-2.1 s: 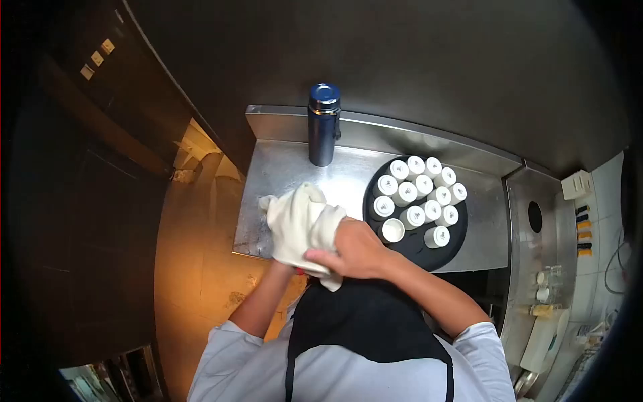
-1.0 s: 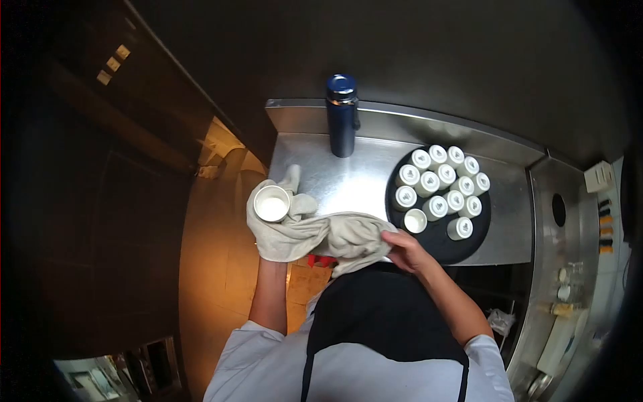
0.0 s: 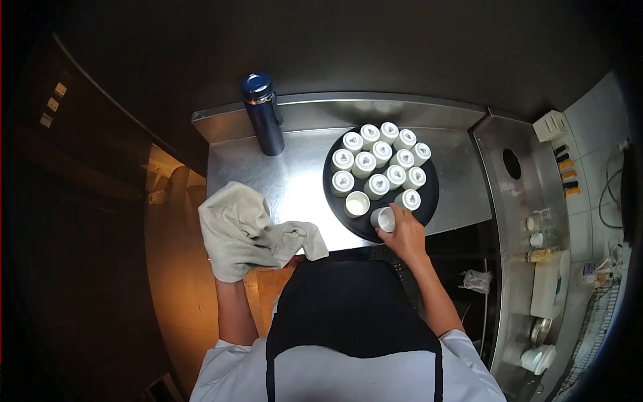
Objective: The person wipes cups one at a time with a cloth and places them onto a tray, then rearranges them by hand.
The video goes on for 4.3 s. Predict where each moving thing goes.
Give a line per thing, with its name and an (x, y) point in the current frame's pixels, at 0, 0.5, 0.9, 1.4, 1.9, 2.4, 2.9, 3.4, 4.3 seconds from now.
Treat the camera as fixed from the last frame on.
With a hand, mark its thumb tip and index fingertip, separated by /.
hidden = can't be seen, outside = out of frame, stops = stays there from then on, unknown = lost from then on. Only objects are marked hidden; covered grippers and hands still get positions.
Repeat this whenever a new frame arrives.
off-white cloth: (246, 233) (232, 232) (247, 227) (295, 255) (198, 223) (222, 227) (228, 221) (244, 210) (257, 208)
white cup: (408, 201) (407, 201) (417, 197) (298, 212) (141, 196) (207, 200) (256, 203) (271, 193) (263, 200)
left hand: (252, 216)/(237, 195) (186, 212)/(197, 196) (250, 201)/(249, 182) (336, 223)/(321, 195) (134, 188)/(150, 170) (229, 193)/(228, 172) (250, 201)/(243, 180) (259, 193)/(254, 173) (272, 188)/(274, 170)
right hand: (380, 230)/(393, 205) (400, 208)/(414, 189) (411, 204)/(426, 189) (309, 236)/(316, 196) (291, 269)/(285, 254) (248, 226)/(237, 198) (255, 237)/(252, 216) (264, 219)/(262, 210) (275, 217)/(279, 205)

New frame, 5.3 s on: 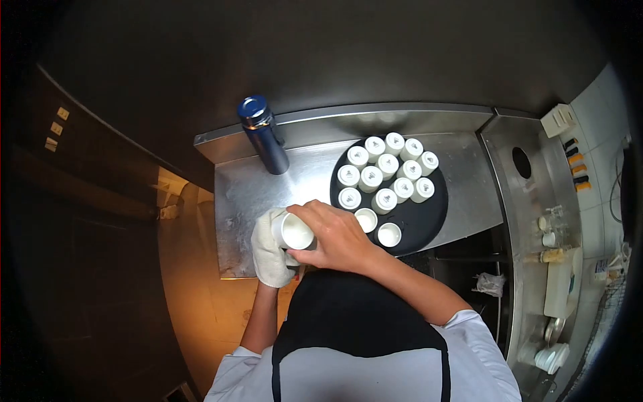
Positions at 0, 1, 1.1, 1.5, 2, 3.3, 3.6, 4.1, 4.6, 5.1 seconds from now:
off-white cloth: (269, 253) (282, 239) (278, 241) (275, 249) (285, 273) (248, 257) (262, 248) (269, 250) (267, 257) (254, 258)
white cup: (293, 230) (414, 232) stops
white cup: (422, 190) (422, 190) (424, 187) (427, 183) (284, 236) (271, 247) (283, 241) (294, 238) (284, 239) (256, 233)
left hand: (297, 233)/(283, 212) (312, 241)/(276, 199) (306, 237)/(278, 198) (309, 224)/(300, 215) (326, 240)/(296, 211) (251, 233)/(256, 215) (265, 231)/(270, 215) (273, 234)/(280, 226) (273, 236)/(281, 229) (241, 220)/(246, 216)
right hand: (296, 251)/(295, 209) (422, 205)/(434, 181) (419, 199)/(430, 177) (422, 198)/(433, 176) (306, 256)/(299, 202) (282, 273)/(287, 253) (284, 259)/(286, 246) (284, 254)/(299, 249) (293, 215)/(270, 238) (298, 247)/(302, 218)

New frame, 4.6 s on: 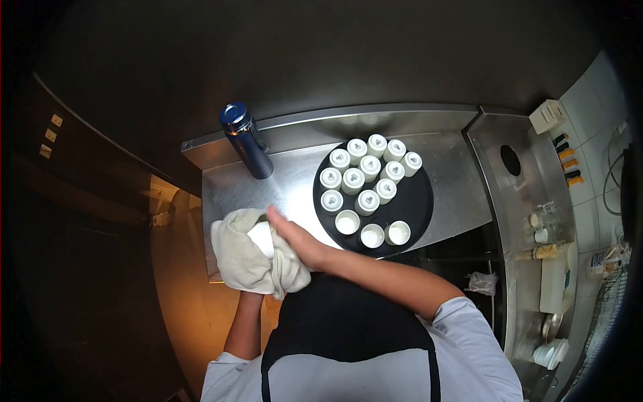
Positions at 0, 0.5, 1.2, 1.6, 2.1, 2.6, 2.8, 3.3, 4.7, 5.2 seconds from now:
off-white cloth: (246, 257) (236, 260) (262, 246) (266, 251) (252, 251) (260, 252) (279, 257) (245, 252) (230, 246) (243, 257)
white cup: (261, 239) (235, 235) (372, 199) (417, 216) stops
white cup: (385, 191) (385, 191) (385, 191) (385, 191) (385, 190) (380, 186) (300, 224) (214, 235) (254, 247) (265, 244)
left hand: (253, 238)/(261, 230) (224, 222)/(229, 219) (243, 223)/(245, 219) (237, 232)/(245, 227) (247, 243)/(251, 229) (266, 248)/(255, 231) (313, 236)/(300, 217) (208, 225)/(219, 206) (262, 247)/(253, 225) (267, 242)/(258, 222)
right hand: (268, 216)/(248, 239) (276, 248)/(280, 219) (373, 217)/(387, 185) (419, 227)/(423, 201) (392, 203)/(386, 180) (382, 204)/(389, 174) (315, 241)/(314, 201) (275, 272)/(267, 229) (273, 271)/(263, 258) (273, 265)/(267, 248)

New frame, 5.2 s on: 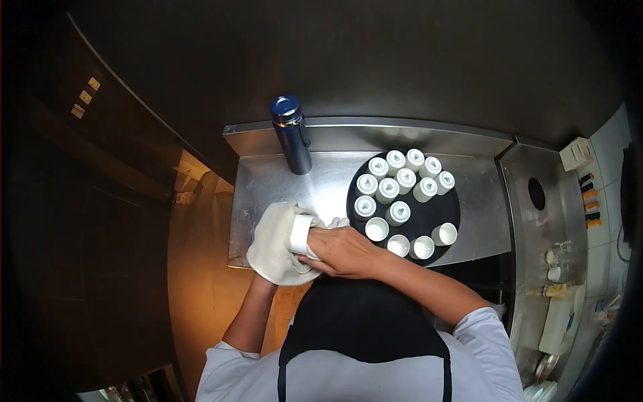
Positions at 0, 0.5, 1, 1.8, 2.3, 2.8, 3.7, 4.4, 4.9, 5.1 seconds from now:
off-white cloth: (276, 244) (284, 244) (271, 254) (303, 253) (304, 258) (296, 262) (333, 260) (225, 249) (270, 244) (283, 237)
white cup: (302, 235) (300, 231) (284, 229) (451, 202) (457, 214) stops
white cup: (443, 182) (443, 182) (443, 182) (443, 182) (443, 182) (443, 182) (371, 234) (167, 236) (286, 231) (307, 222)
left hand: (303, 234)/(296, 213) (294, 226)/(303, 220) (270, 214)/(280, 214) (292, 235)/(293, 229) (269, 231)/(278, 239) (262, 244)/(268, 242) (364, 246)/(354, 222) (206, 213)/(188, 195) (283, 231)/(279, 208) (309, 247)/(293, 222)
right hand: (305, 257)/(302, 240) (302, 248)/(296, 234) (310, 258)/(317, 215) (447, 217)/(462, 190) (460, 228)/(459, 200) (460, 205)/(462, 181) (378, 254)/(385, 215) (323, 280)/(315, 265) (298, 264)/(301, 242) (307, 230)/(296, 235)

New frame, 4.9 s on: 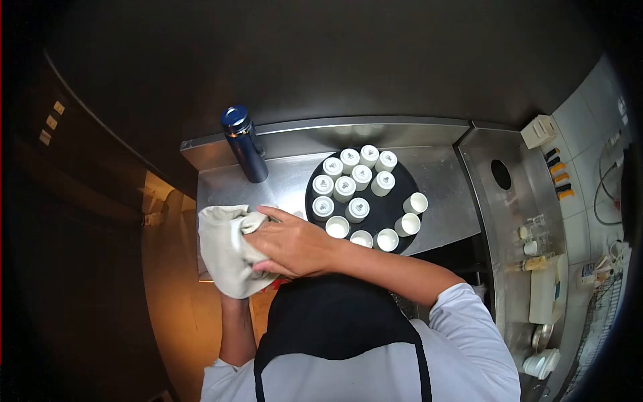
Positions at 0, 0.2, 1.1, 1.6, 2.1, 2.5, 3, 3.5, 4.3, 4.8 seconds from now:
off-white cloth: (227, 251) (241, 243) (251, 243) (222, 248) (267, 259) (264, 260) (263, 260) (263, 261) stops
white cup: (241, 236) (263, 226) (273, 240) (250, 242) (390, 185) (411, 182) stops
left hand: (238, 237)/(232, 215) (269, 251)/(251, 228) (275, 252)/(253, 227) (224, 231)/(230, 220) (236, 246)/(251, 236) (233, 252)/(242, 240) (247, 253)/(247, 237) unknown
right hand: (257, 268)/(257, 246) (260, 234)/(253, 240) (264, 238)/(260, 247) (268, 265)/(261, 222) (389, 197)/(399, 173) (406, 188)/(417, 173) (389, 187)/(394, 168) (418, 192)/(419, 189) (383, 256)/(383, 249) (360, 259)/(361, 253)

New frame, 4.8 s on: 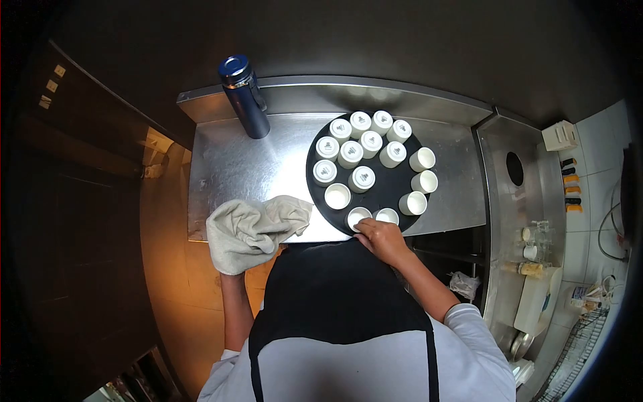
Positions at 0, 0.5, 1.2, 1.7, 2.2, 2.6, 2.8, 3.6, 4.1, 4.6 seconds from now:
off-white cloth: (249, 232) (251, 227) (256, 223) (253, 225) (257, 224) (258, 225) (259, 226) (246, 233) (239, 240) (219, 218)
left hand: (235, 224)/(233, 207) (246, 219)/(238, 201) (239, 210)/(242, 195) (236, 212)/(239, 198) (243, 210)/(247, 197) (246, 213)/(247, 198) (249, 214)/(249, 198) (230, 228)/(223, 206) (220, 232)/(213, 207) (214, 205)/(195, 182)
right hand: (358, 236)/(360, 229) (335, 213)/(338, 213) (378, 236)/(378, 228) (379, 235)/(380, 224) (406, 218)/(412, 208) (406, 226)/(407, 219) (425, 204)/(428, 197) (423, 169)/(426, 165) (416, 167)/(423, 162) (366, 185)/(372, 164)

